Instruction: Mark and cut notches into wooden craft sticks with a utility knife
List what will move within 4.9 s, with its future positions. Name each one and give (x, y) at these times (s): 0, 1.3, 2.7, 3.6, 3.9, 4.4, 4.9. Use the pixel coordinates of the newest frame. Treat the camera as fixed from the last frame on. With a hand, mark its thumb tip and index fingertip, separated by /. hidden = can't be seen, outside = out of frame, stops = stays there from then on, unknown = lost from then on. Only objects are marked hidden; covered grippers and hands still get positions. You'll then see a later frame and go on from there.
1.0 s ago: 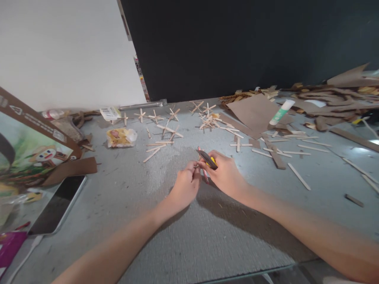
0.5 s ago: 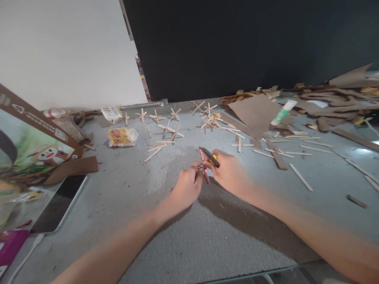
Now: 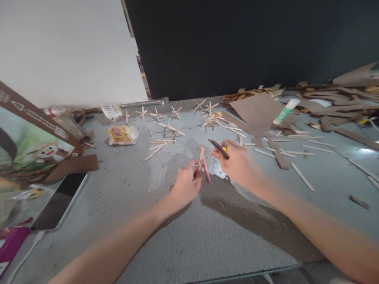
yellow and black utility knife: (221, 150) (218, 166) (213, 167) (209, 159) (208, 162) (221, 151) (211, 163)
left hand: (202, 170)/(205, 172) (200, 161)/(200, 168) (197, 169)/(199, 168) (197, 170)/(201, 170) (197, 168)/(199, 168) (200, 164)/(201, 167) (204, 172)/(205, 166)
right hand: (214, 152)/(216, 158) (205, 159)/(213, 174) (206, 165)/(196, 161) (196, 162)/(199, 165) (198, 164)/(200, 167) (208, 151)/(216, 159) (203, 166)/(206, 172)

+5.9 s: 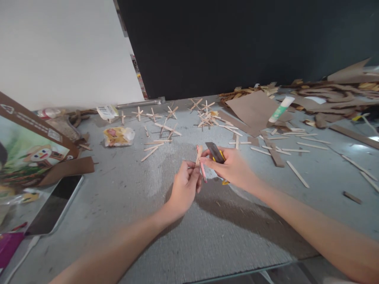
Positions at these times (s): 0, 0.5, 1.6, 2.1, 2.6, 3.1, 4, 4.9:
yellow and black utility knife: (219, 157) (219, 157) (265, 219) (240, 201) (227, 192) (218, 186) (203, 170) (202, 169)
wooden craft stick: (198, 158) (203, 158) (186, 154) (186, 153) (192, 158) (190, 170) stops
left hand: (202, 164)/(198, 172) (201, 166)/(200, 175) (187, 161)/(187, 163) (187, 160)/(186, 164) (192, 163)/(190, 159) (191, 165)/(191, 158) (195, 178)/(194, 167) (195, 178)/(195, 166)
right hand: (200, 159)/(203, 163) (200, 157)/(209, 167) (220, 199)/(206, 192) unknown

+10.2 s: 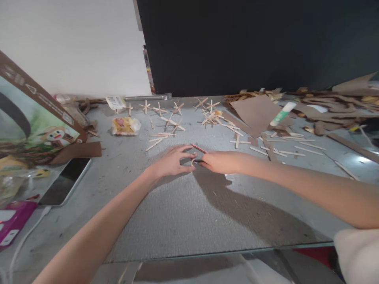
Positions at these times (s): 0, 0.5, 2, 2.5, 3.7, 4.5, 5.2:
yellow and black utility knife: (201, 162) hidden (201, 162) (201, 162) (200, 162) (206, 160) (209, 157)
left hand: (195, 169)/(197, 159) (195, 170)/(196, 161) (195, 170)/(196, 159) (195, 170)/(196, 159) (190, 165)/(187, 172) (186, 159)/(188, 165) (189, 162)/(188, 167)

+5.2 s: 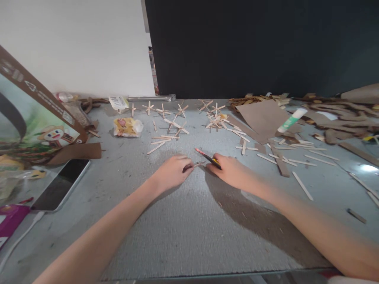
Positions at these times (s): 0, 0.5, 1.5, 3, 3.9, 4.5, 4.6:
yellow and black utility knife: (214, 163) (220, 172) (213, 175) (210, 175) (202, 167) stops
right hand: (209, 166)/(213, 168) (217, 172)/(209, 167) (216, 178)/(206, 170) (213, 176)/(203, 167) (209, 174)/(200, 165) stops

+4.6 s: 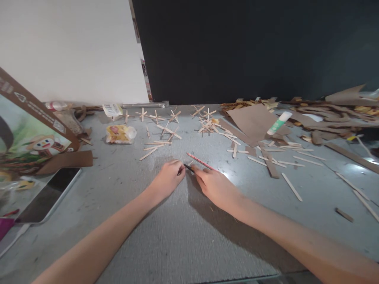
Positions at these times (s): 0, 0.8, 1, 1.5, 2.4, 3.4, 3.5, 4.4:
yellow and black utility knife: (192, 171) (194, 172) (193, 170) (194, 171) (193, 170) (194, 171) (192, 169) (205, 171)
wooden craft stick: (187, 166) (188, 165) (188, 165) (188, 164) (189, 164) (189, 163) (190, 163) (191, 157)
left hand: (182, 170)/(182, 175) (183, 170)/(183, 175) (183, 170)/(183, 175) (183, 169)/(183, 174) (184, 170)/(183, 176) (184, 170)/(184, 176) (184, 170)/(184, 176) (180, 171)/(188, 168)
right hand: (201, 178)/(192, 168) (203, 179)/(193, 167) (204, 179)/(193, 167) (208, 182)/(194, 167) (208, 182)/(195, 167) (208, 182)/(196, 168) (207, 182)/(194, 168) (207, 175)/(200, 172)

